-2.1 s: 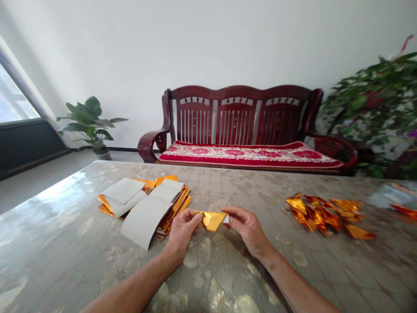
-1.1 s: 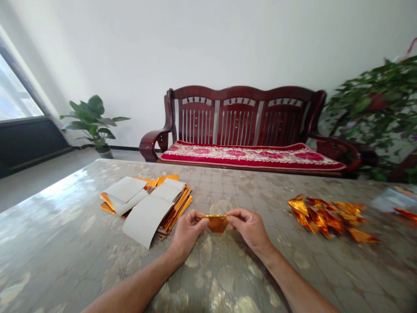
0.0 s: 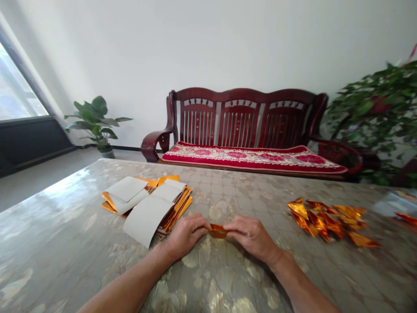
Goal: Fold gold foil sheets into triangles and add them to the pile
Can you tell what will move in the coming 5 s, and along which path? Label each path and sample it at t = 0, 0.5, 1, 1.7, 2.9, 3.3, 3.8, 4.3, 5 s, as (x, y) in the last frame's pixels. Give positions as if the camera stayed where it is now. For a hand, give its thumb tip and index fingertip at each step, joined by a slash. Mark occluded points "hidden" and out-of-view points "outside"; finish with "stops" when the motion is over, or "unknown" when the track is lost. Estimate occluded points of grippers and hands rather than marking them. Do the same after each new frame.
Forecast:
folded gold foil piece: (218, 231) (217, 229) (219, 230) (219, 230) (216, 230) (215, 228) (213, 224) (215, 226) (216, 235)
left hand: (208, 229)/(211, 233) (206, 228)/(209, 234) (209, 231)/(215, 235) (211, 233)/(218, 236) (213, 232)/(221, 231) (210, 229)/(213, 227) (207, 225)/(210, 223) (210, 229)/(208, 236) (215, 234)/(209, 242)
right hand: (228, 232)/(223, 230) (228, 234)/(224, 235) (229, 230)/(226, 235) (229, 231)/(221, 235) (225, 231)/(217, 235) (224, 230)/(218, 233) (222, 228)/(215, 229) (222, 228)/(215, 230) (222, 233)/(215, 238)

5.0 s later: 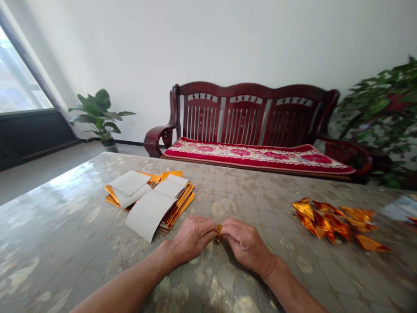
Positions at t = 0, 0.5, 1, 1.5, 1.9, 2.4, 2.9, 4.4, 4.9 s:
folded gold foil piece: (219, 232) (218, 239) (217, 224) (217, 224) (217, 224) (217, 223) (218, 223) (216, 224) (215, 220)
left hand: (218, 231)/(212, 239) (216, 240)/(210, 249) (212, 222)/(211, 226) (211, 223)/(211, 228) (210, 222)/(214, 226) (210, 223)/(215, 225) (208, 224)/(215, 229) (213, 229)/(212, 237) (209, 221)/(210, 226)
right hand: (225, 231)/(218, 236) (229, 239)/(218, 247) (226, 227)/(219, 227) (225, 227)/(219, 228) (225, 227)/(219, 228) (222, 228)/(218, 227) (225, 225)/(221, 229) (219, 227)/(214, 230) (229, 227)/(210, 225)

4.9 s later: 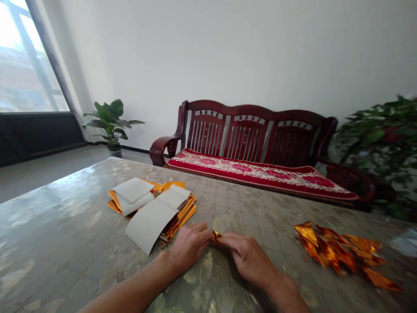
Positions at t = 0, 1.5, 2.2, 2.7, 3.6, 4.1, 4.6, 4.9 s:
folded gold foil piece: (216, 237) (217, 238) (218, 236) (216, 234) (218, 232) (233, 223) (304, 211) (356, 232)
left hand: (209, 237)/(211, 243) (213, 240)/(217, 244) (207, 236)/(211, 241) (208, 232)/(211, 237) (207, 235)/(212, 220) (206, 232)/(212, 216) (209, 233)/(213, 230) (209, 236)/(213, 237)
right hand: (230, 246)/(211, 241) (224, 245)/(214, 245) (232, 241)/(221, 242) (230, 242)/(220, 238) (233, 237)/(226, 236) (245, 230)/(241, 228) (317, 224)/(310, 219) (371, 246)/(366, 240)

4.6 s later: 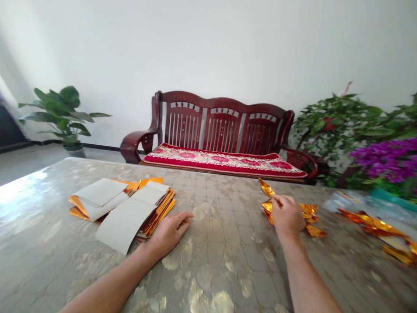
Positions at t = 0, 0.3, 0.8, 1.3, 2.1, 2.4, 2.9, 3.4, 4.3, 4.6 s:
folded gold foil piece: (267, 190) (302, 200) (306, 210) (303, 212) stops
gold foil sheet with white back: (125, 224) (125, 224) (125, 224) (125, 224) (127, 234) (129, 239) (203, 213) (214, 220) (206, 221) (201, 208)
left hand: (188, 222)/(193, 219) (189, 224)/(193, 225) (189, 225)/(193, 226) (168, 201)/(173, 201) (138, 216)/(143, 202) (141, 212)/(141, 211) (195, 219)/(203, 219) (203, 236)/(210, 238) (197, 217)/(191, 218) (192, 210)/(188, 212)
right hand: (276, 199)/(272, 196) (310, 209)/(308, 205) (315, 217)/(314, 210) (270, 203)/(260, 198) (247, 212)/(241, 213) (246, 212)/(241, 213) (225, 212)/(216, 219) (222, 208)/(221, 218) (219, 213)/(217, 203) (207, 229)/(201, 216)

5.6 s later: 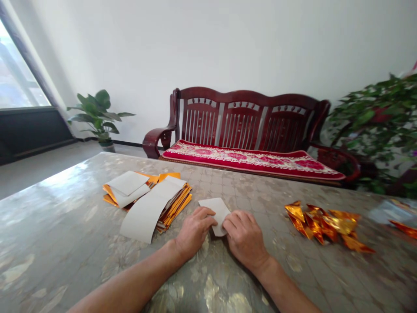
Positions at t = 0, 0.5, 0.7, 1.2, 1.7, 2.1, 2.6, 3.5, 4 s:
left hand: (211, 223)/(218, 227) (211, 228)/(212, 233) (210, 223)/(207, 228) (209, 220)/(206, 225) (207, 222)/(204, 226) (207, 224)/(203, 228) (206, 223)/(204, 227) (205, 224)/(201, 226) (203, 222)/(200, 226)
right hand: (228, 225)/(226, 229) (225, 228)/(225, 231) (227, 225)/(225, 230) (231, 223)/(228, 227) (231, 223)/(231, 230) (230, 225)/(232, 230) (230, 225)/(231, 229) (232, 224)/(234, 230) (231, 224)/(234, 230)

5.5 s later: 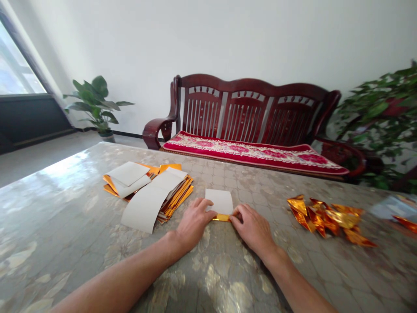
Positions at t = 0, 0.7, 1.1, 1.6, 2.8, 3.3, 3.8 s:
gold foil sheet with white back: (220, 204) (217, 198) (217, 199) (216, 200) (217, 196) (222, 204) (221, 205)
left hand: (211, 217)/(216, 217) (217, 226)/(219, 220) (212, 226)/(217, 215) (214, 228)/(216, 223) (217, 212)/(219, 214) (218, 215)/(214, 220) (212, 211)/(210, 218)
right hand: (234, 215)/(235, 218) (217, 226)/(213, 209) (220, 231)/(217, 208) (234, 217)/(234, 201) (235, 212)/(229, 211) (226, 218)/(225, 220) (228, 217)/(229, 222)

